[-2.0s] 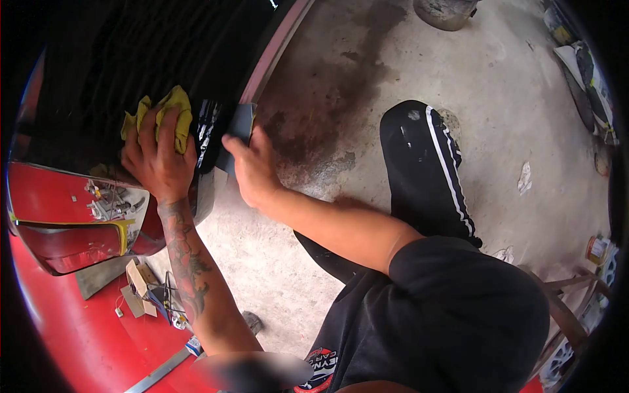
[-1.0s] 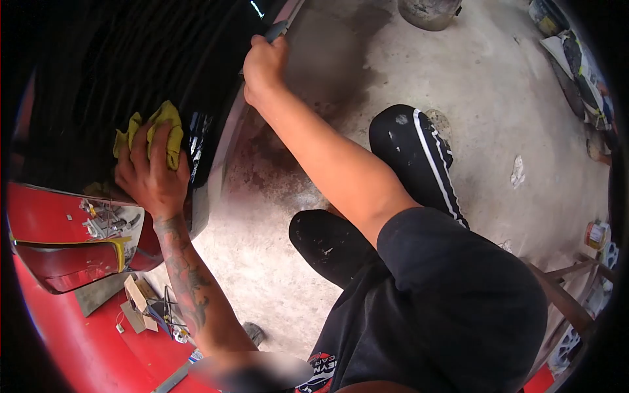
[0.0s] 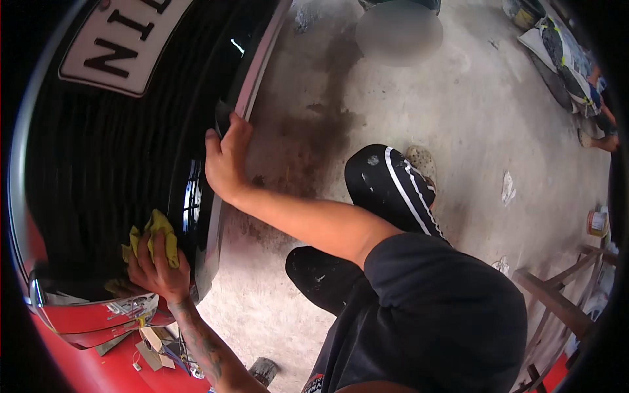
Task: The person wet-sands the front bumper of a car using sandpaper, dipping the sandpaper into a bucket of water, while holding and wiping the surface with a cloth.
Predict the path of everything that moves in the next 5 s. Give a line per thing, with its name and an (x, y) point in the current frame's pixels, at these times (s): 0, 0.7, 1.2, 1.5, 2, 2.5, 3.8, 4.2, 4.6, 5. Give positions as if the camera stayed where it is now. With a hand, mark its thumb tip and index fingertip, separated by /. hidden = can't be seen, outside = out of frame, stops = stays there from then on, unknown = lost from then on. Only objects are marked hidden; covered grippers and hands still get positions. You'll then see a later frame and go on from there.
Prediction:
yellow cloth: (154, 236) (203, 146) (243, 42) (240, 49) (241, 45) (240, 49) (240, 44) (212, 96) (158, 248) (156, 258)
gray sandpaper sheet: (223, 118) (264, 26) outside outside outside outside outside (266, 64) (243, 138) (226, 218)
left hand: (171, 246)/(158, 230) (225, 168)/(213, 141) (262, 62)/(253, 39) (260, 65)/(249, 48) (265, 59)/(250, 45) (264, 66)/(251, 49) (259, 71)/(255, 40) (225, 126)/(235, 90) (178, 267)/(168, 249) (178, 265)/(166, 256)
right hand: (211, 131)/(230, 113) (254, 30)/(271, 22) outside outside outside outside outside (256, 75)/(258, 56) (222, 144)/(231, 129) (212, 234)/(213, 219)

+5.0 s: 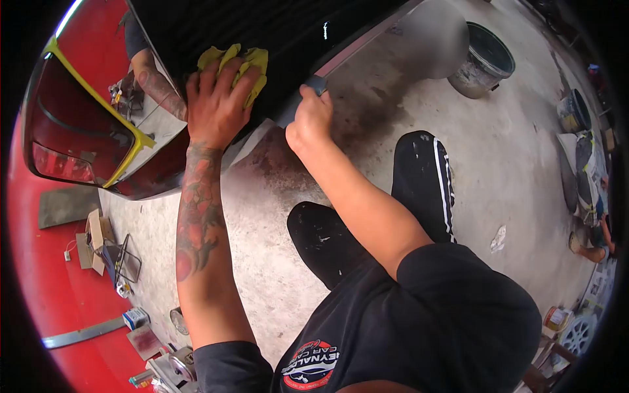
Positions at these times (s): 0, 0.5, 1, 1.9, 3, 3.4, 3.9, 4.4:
yellow cloth: (236, 69) (239, 64) (241, 65) (249, 63) (358, 7) stops
gray sandpaper sheet: (314, 86) (303, 94) (295, 99) (382, 25) outside (464, 6) (484, 44) hidden
left hand: (242, 95)/(256, 67) (245, 93)/(257, 66) (246, 94)/(259, 66) (251, 96)/(267, 61) (373, 24)/(360, 8) (366, 25)/(353, 10) (373, 23)/(356, 7) (372, 25)/(354, 9)
right hand: (294, 90)/(299, 83) (284, 99)/(297, 86) (280, 103)/(288, 94) (379, 23)/(375, 19) outside (479, 50)/(483, 49) (483, 40)/(484, 41) outside

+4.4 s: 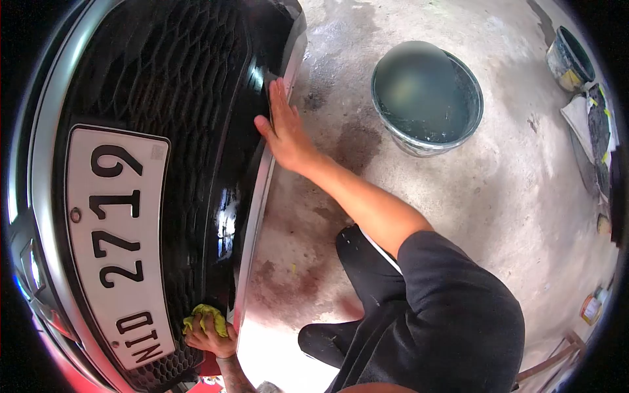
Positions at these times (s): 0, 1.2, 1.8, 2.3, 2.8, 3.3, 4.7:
yellow cloth: (206, 318) (205, 320) (200, 317) (191, 372) (196, 374) (199, 370) (204, 368)
gray sandpaper sheet: hidden (250, 93) (216, 276) (219, 341) (214, 357) (210, 343) hidden
left hand: (226, 322)/(206, 313) (225, 316)/(208, 316) (222, 315)/(208, 316) (212, 370)/(203, 372) (214, 376)/(209, 377) (216, 371)/(210, 375) (217, 371)/(209, 371)
right hand: (254, 121)/(276, 84) (268, 124)/(239, 108) (245, 291)/(215, 289) (238, 352)/(217, 346) (233, 363)/(211, 359) (228, 350)/(209, 344) (235, 342)/(213, 338)

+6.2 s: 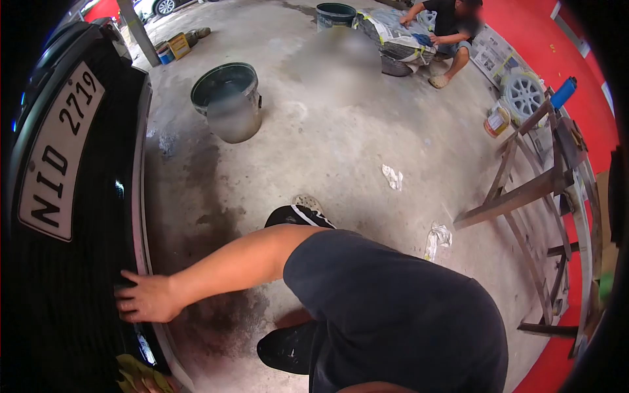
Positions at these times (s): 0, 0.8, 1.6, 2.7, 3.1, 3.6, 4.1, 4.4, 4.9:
yellow cloth: (140, 374) (143, 379) (130, 363) (111, 188) stops
gray sandpaper sheet: (123, 293) hidden (111, 202) (135, 76) hidden hidden hidden hidden hidden
left hand: (158, 374)/(143, 373) (161, 382)/(144, 378) (152, 362)/(137, 358) (130, 188)/(117, 184) stops
right hand: (149, 318)/(128, 317) (136, 251)/(116, 244) (127, 219)/(112, 221) (142, 82)/(131, 79) (136, 81)/(127, 71) (131, 80)/(125, 70) (129, 77)/(125, 68) stops

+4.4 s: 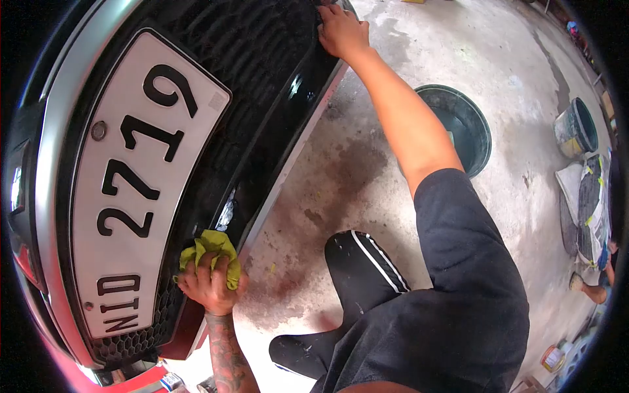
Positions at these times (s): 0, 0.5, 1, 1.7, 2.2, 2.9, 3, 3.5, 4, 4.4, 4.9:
yellow cloth: (211, 253) (212, 252) (211, 252) (210, 253) (205, 249) (178, 357) (177, 361) (171, 358) stops
gray sandpaper sheet: hidden hidden hidden (321, 50) (247, 179) (188, 322) (185, 331) (170, 346) (204, 364) (210, 359) (166, 353)
left hand: (237, 266)/(223, 258) (238, 266)/(223, 256) (234, 266)/(222, 258) (235, 267)/(222, 258) (232, 258)/(219, 253) (189, 355)/(180, 357) (185, 360)/(176, 361) (174, 355)/(167, 356) stops
right hand: (323, 25)/(325, 8) (326, 26)/(324, 10) (322, 28)/(316, 7) (327, 73)/(315, 47) (264, 203)/(237, 186) (206, 336)/(184, 329) (202, 346)/(181, 337) (178, 355)/(165, 348) (198, 365)/(188, 352) (208, 360)/(202, 349) (175, 356)/(163, 353)

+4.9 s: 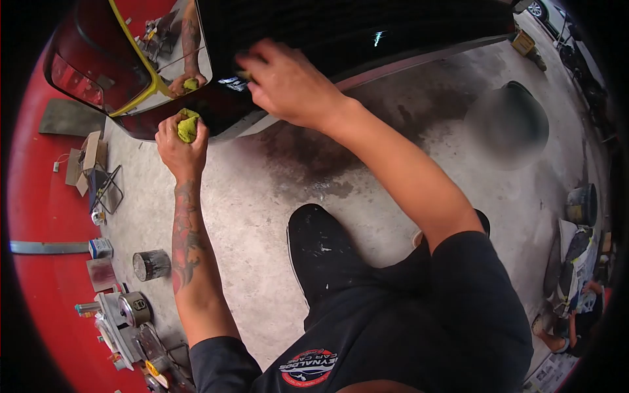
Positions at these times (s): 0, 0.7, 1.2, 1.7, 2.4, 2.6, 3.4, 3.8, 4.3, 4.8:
gray sandpaper sheet: (248, 65) (241, 63) (244, 66) (242, 62) (234, 78) (242, 66) (248, 66) (254, 63) (246, 57) (244, 59)
right hand: (254, 84)/(243, 61) (252, 79)/(239, 64) (257, 79)/(240, 67) (258, 79)/(237, 65) (248, 91)/(233, 82) (252, 84)/(241, 75) (258, 80)/(243, 70) (263, 78)/(247, 67) (260, 75)/(247, 66) (255, 77)/(243, 70)

